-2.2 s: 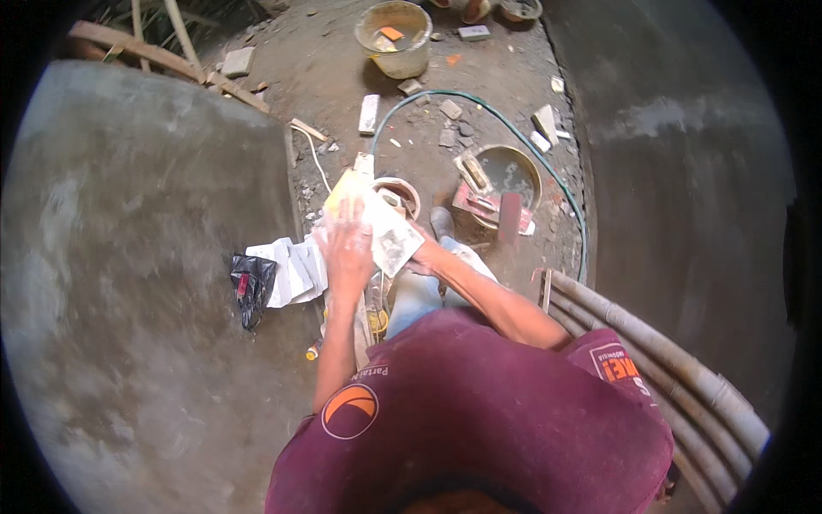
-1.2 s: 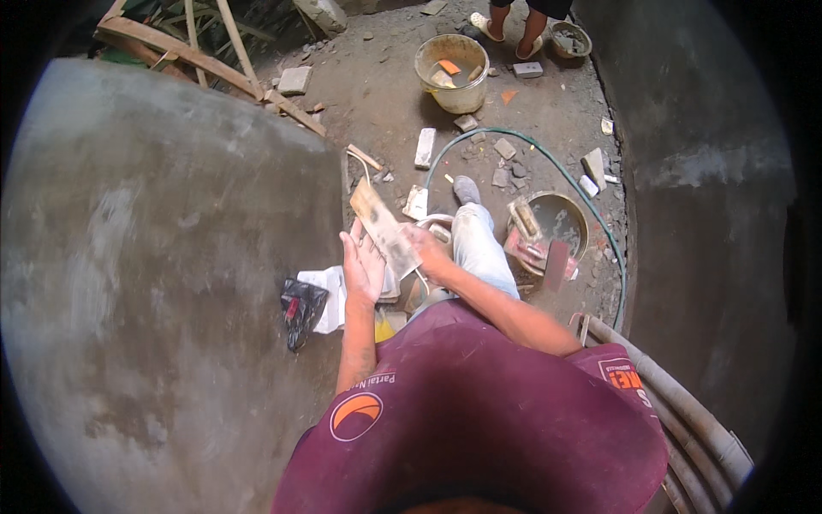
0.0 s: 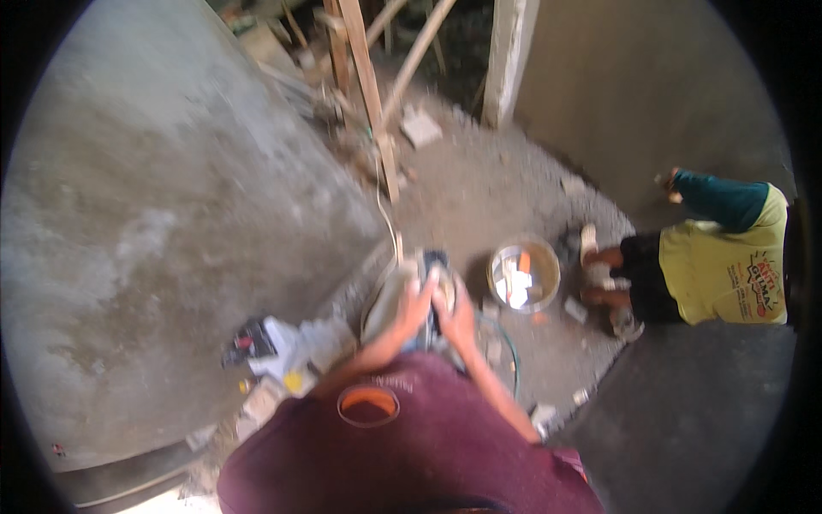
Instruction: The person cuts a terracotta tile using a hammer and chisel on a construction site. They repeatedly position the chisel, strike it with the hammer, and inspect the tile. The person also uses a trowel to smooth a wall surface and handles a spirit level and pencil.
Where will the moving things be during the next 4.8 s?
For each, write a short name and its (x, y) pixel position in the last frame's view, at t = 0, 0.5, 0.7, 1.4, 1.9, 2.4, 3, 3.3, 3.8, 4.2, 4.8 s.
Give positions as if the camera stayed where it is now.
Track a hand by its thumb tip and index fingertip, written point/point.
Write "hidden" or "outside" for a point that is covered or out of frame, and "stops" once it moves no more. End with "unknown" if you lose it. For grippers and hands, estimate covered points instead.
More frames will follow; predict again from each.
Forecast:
steel plastering trowel with wooden handle: (437, 293) (483, 227) (458, 150) (391, 107) (410, 126) (402, 153) (384, 170) (390, 133) (397, 112) (399, 113) (412, 120)
left hand: (429, 278)/(428, 283) (474, 218)/(469, 219) (452, 142)/(448, 149) (394, 106)/(389, 116) (420, 135)/(410, 136) (419, 152)/(413, 150) (409, 171)/(405, 170) (378, 143)/(367, 157) (367, 97)/(354, 112) (373, 96)/(357, 110) (382, 99)/(366, 115)
right hand: (432, 295)/(452, 276) (475, 232)/(493, 221) (454, 150)/(469, 141) (402, 108)/(390, 101) (417, 130)/(392, 127) (408, 146)/(395, 150) (404, 153)/(391, 159) (393, 130)/(384, 138) (391, 102)/(391, 123) (395, 119)/(381, 126) (400, 127)/(394, 141)

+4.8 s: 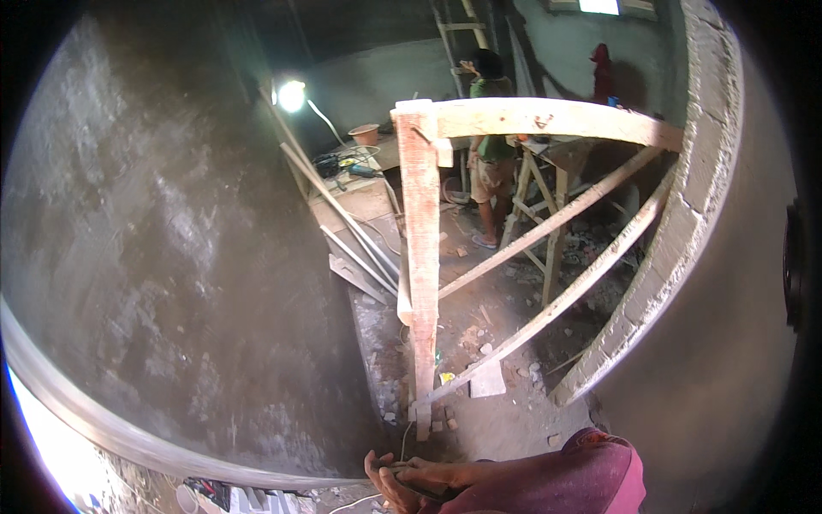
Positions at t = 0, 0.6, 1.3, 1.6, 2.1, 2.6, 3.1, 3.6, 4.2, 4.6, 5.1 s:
steel plastering trowel with wooden handle: (416, 479) (413, 498) (383, 509) outside outside outside outside outside outside outside outside
left hand: (382, 466)/(371, 452) (404, 500)/(397, 490) (384, 503)/(382, 491) outside/(366, 513) outside outside outside outside outside outside outside
right hand: (402, 477)/(394, 476) (425, 501)/(414, 490) outside/(387, 507) outside outside outside outside outside outside outside outside

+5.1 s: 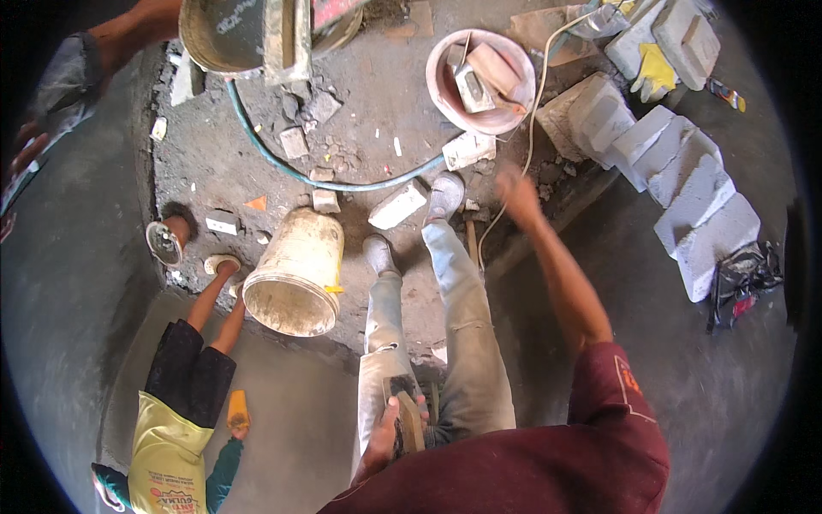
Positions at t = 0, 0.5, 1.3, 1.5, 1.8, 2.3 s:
steel plastering trowel with wooden handle: (406, 415) (387, 396) (391, 397) (372, 401) (330, 513) hidden
wide pale paintbrush: (503, 102) (503, 102) (521, 164) (563, 225) (753, 276) hidden
left hand: (394, 399)/(419, 398) (377, 379)/(397, 376) (364, 379)/(398, 371) (314, 389)/(378, 358) (169, 510)/(348, 464) unknown
right hand: (495, 178)/(496, 171) (475, 218)/(478, 209) (527, 189)/(536, 178) (573, 273)/(553, 259) (703, 384)/(679, 347) unknown

